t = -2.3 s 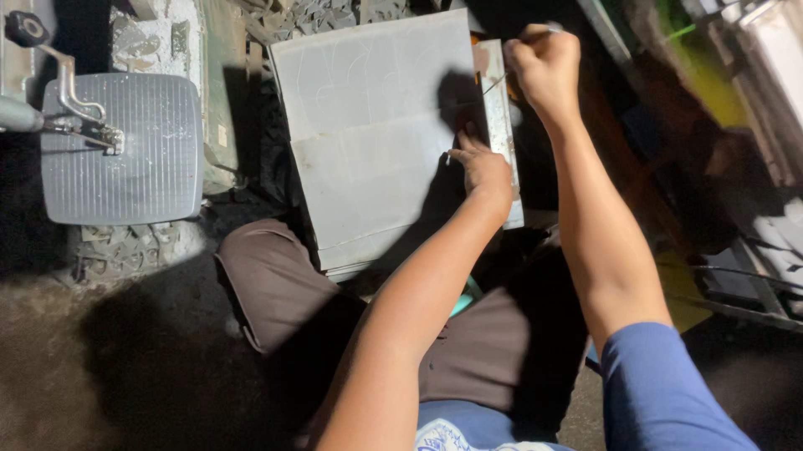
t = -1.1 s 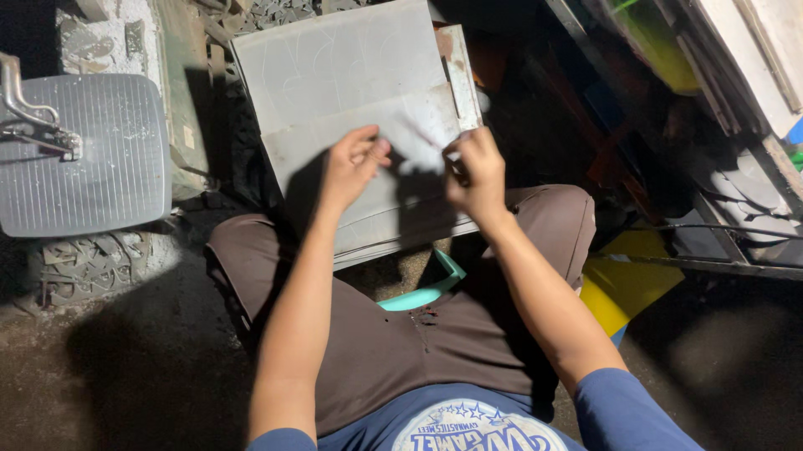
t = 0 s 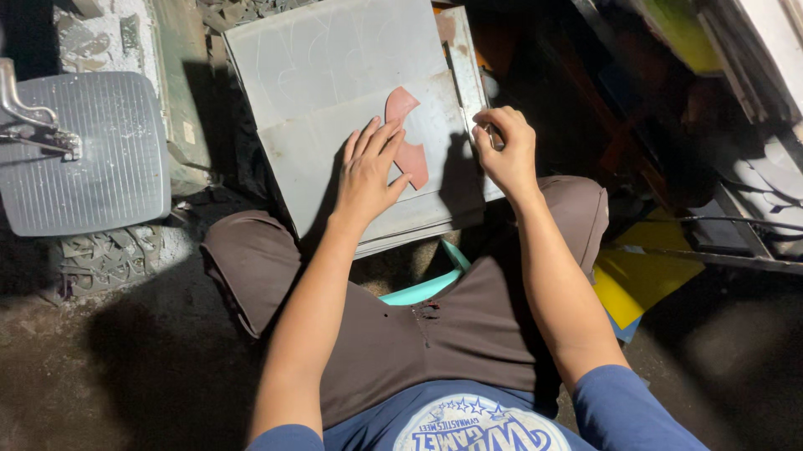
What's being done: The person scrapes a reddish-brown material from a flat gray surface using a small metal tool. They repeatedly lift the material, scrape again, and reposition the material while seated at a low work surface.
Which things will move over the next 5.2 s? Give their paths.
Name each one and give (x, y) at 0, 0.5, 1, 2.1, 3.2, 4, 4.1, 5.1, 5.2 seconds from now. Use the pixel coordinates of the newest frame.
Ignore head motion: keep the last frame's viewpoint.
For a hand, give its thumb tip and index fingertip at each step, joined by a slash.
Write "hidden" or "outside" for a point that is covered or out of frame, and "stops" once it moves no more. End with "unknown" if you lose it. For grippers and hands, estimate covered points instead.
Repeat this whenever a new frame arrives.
metal scriber with wooden handle: (493, 133) (494, 131) (491, 137) (468, 135) (465, 127) (465, 128) (465, 127) (519, 96) (491, 91)
right hand: (477, 129)/(477, 121) (479, 127)/(477, 118) (477, 133)/(475, 125) (443, 151)/(463, 126) (427, 164)/(454, 133) (428, 166)/(453, 134) (428, 166)/(453, 135) (518, 93)/(514, 88) (481, 89)/(483, 84)

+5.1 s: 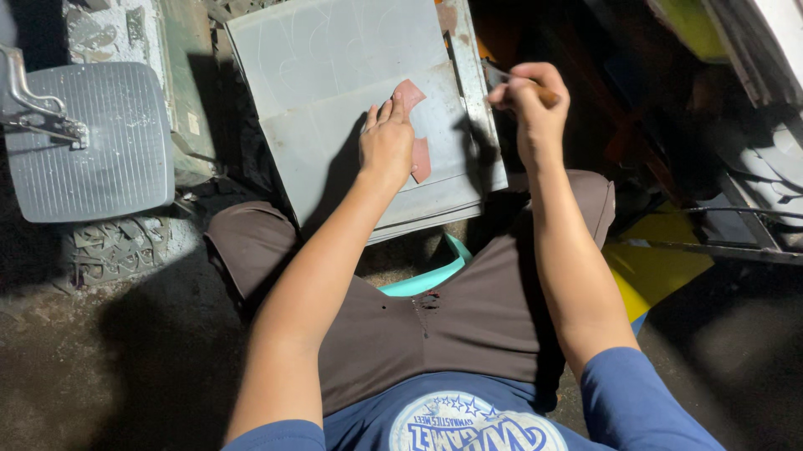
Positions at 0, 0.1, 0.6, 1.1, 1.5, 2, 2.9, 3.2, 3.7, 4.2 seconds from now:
metal scriber with wooden handle: (519, 83) (491, 78) (464, 74) (460, 74) (458, 75) (462, 88) (461, 109) (453, 119) (450, 120) (439, 128)
left hand: (406, 166)/(397, 111) (407, 167)/(398, 113) (401, 146)/(400, 128) (403, 146)/(402, 131) (406, 148)/(402, 129) (403, 143)/(401, 132) (403, 139)/(401, 129) (405, 160)/(400, 130) (405, 164)/(400, 131) (400, 148)/(400, 123)
right hand: (518, 79)/(515, 75) (481, 76)/(483, 72) (450, 66)/(450, 75) (445, 66)/(445, 76) (444, 67)/(444, 77) (451, 79)/(449, 90) (449, 100)/(448, 108) (445, 111)/(444, 116) (441, 112)/(441, 116) (432, 118)/(432, 122)

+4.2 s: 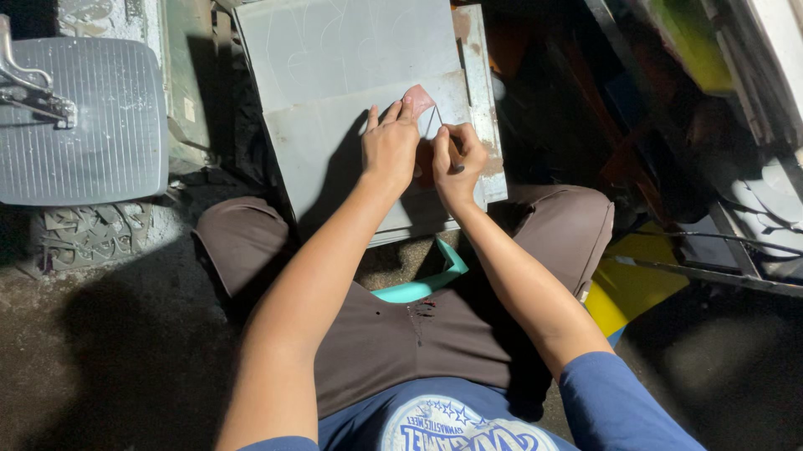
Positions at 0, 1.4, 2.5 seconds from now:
metal scriber with wooden handle: (448, 139) (463, 115) (474, 116)
left hand: (405, 155)/(407, 131) (409, 169)/(409, 122) (410, 172)/(412, 123)
right hand: (442, 128)/(442, 133) (449, 116)/(459, 119) (466, 113)/(476, 117)

